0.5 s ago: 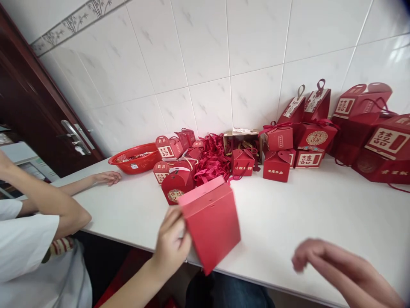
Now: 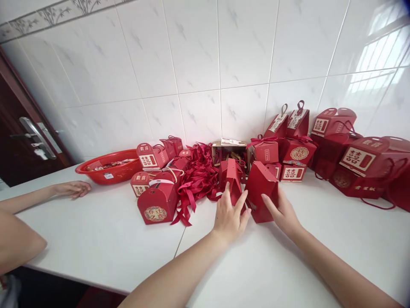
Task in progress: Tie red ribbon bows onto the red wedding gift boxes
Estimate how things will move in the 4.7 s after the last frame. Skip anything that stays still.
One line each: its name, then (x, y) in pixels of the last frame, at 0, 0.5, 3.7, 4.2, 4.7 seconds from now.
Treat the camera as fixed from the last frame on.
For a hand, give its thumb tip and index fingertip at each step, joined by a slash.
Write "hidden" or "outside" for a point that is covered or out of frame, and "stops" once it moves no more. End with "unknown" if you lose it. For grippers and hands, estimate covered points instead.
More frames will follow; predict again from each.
red gift box with window: (263, 192) (267, 195) (252, 222) stops
plain red tapered gift box: (231, 179) (206, 179) stops
left hand: (248, 210)/(246, 192) (206, 190)/(207, 182) unknown
right hand: (262, 194)/(263, 182) (284, 185)/(282, 180) (271, 203)/(265, 198) stops

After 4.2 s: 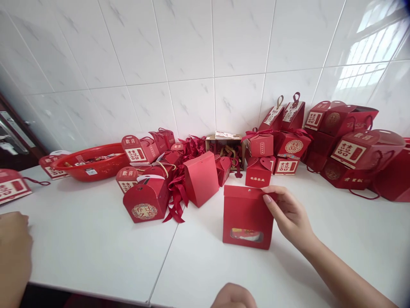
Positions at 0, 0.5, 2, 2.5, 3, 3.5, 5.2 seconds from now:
red gift box with window: (248, 217) (249, 217) (254, 216) (257, 217) (244, 212) (230, 204) (236, 215)
white wedding couple card: hidden hidden hidden hidden (236, 127) (221, 131) (229, 207)
right hand: (267, 199)/(262, 193) (267, 199)/(262, 193) (269, 195)/(260, 191) (271, 193)/(261, 187) (268, 178)/(252, 180) (222, 137)/(219, 138) (255, 214)/(247, 210)

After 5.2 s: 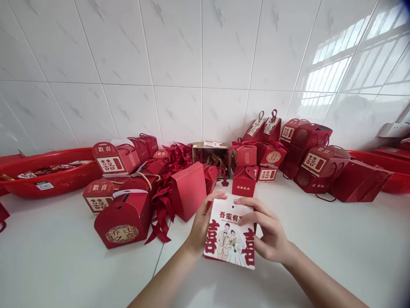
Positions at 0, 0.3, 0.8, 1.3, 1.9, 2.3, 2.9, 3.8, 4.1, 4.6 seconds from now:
red gift box with window: (231, 233) (232, 236) (232, 237) (234, 235) (234, 234) (233, 240) (231, 241) (237, 233) (243, 238) (243, 240)
white wedding couple card: (231, 232) (234, 236) (232, 226) (238, 221) (240, 219) (238, 230) (234, 234) (229, 227) (226, 221) (230, 224)
dark red strap: (225, 180) (225, 180) (225, 180) (225, 180) (223, 182) (233, 197) (308, 297) (218, 258) (219, 270) (222, 269)
left hand: (215, 202)/(224, 197) (226, 208)/(226, 199) (234, 215)/(232, 209) (233, 212)/(230, 216) (232, 213)/(230, 213) (231, 214)/(227, 214) (231, 215)/(227, 214) (231, 222)/(243, 219) (240, 236)/(255, 229) (240, 235)/(250, 236)
right hand: (248, 230)/(242, 227) (254, 222)/(245, 218) (242, 214)/(244, 211) (225, 195)/(219, 190) (223, 191)/(221, 190) (248, 233)/(240, 225) outside (256, 238)/(249, 245) (256, 240)/(245, 248) (254, 240)/(244, 247)

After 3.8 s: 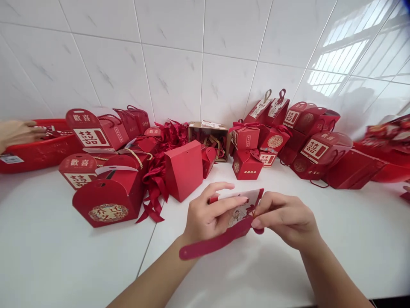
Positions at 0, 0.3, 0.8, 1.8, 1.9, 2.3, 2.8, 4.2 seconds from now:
red gift box with window: (238, 216) (246, 221) (245, 223) (247, 224) (247, 224) (246, 215) (242, 203) (250, 199)
white wedding couple card: (240, 209) (246, 208) (245, 210) (246, 218) (247, 218) (248, 212) (246, 203) (248, 199)
dark red strap: (218, 242) (219, 245) (223, 245) (233, 238) (238, 238) (236, 227) (234, 185) (246, 212)
left hand: (232, 204)/(245, 201) (242, 219)/(260, 212) (242, 217)/(253, 219) (237, 214)/(246, 188) (238, 215)/(247, 189) (241, 217)/(239, 181) (221, 190)/(225, 186) (223, 200)/(240, 179)
right hand: (259, 221)/(255, 229) (259, 223)/(249, 232) (257, 223)/(247, 230) (253, 208)/(247, 211) (253, 208)/(248, 209) (252, 203)/(262, 204) (247, 212)/(262, 213) (248, 211)/(262, 214)

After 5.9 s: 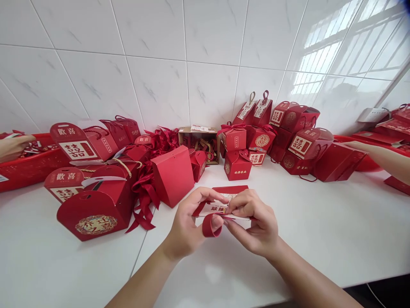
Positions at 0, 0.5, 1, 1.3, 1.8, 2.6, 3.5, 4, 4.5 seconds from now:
red gift box with window: (227, 201) (230, 201) (232, 201) hidden (283, 172) (285, 158) (272, 155) stops
white wedding couple card: (222, 207) (225, 202) (226, 202) (233, 197) (280, 166) (285, 153) hidden hidden hidden
dark red strap: (212, 225) (210, 219) (211, 220) (227, 185) (285, 151) (290, 141) hidden hidden hidden
left hand: (223, 215)/(221, 203) (222, 210)/(214, 202) (223, 209)/(211, 209) (215, 206)/(205, 183) (217, 218)/(232, 198) (223, 215)/(227, 193) (216, 209)/(216, 190) (217, 211)/(222, 200) (216, 209)/(220, 199)
right hand: (228, 218)/(238, 224) (227, 214)/(237, 217) (226, 217)/(238, 219) (240, 189)/(252, 192) (276, 175)/(289, 160) (274, 167)/(285, 156) (268, 169)/(266, 161) (211, 174)/(206, 164) (211, 166)/(209, 156)

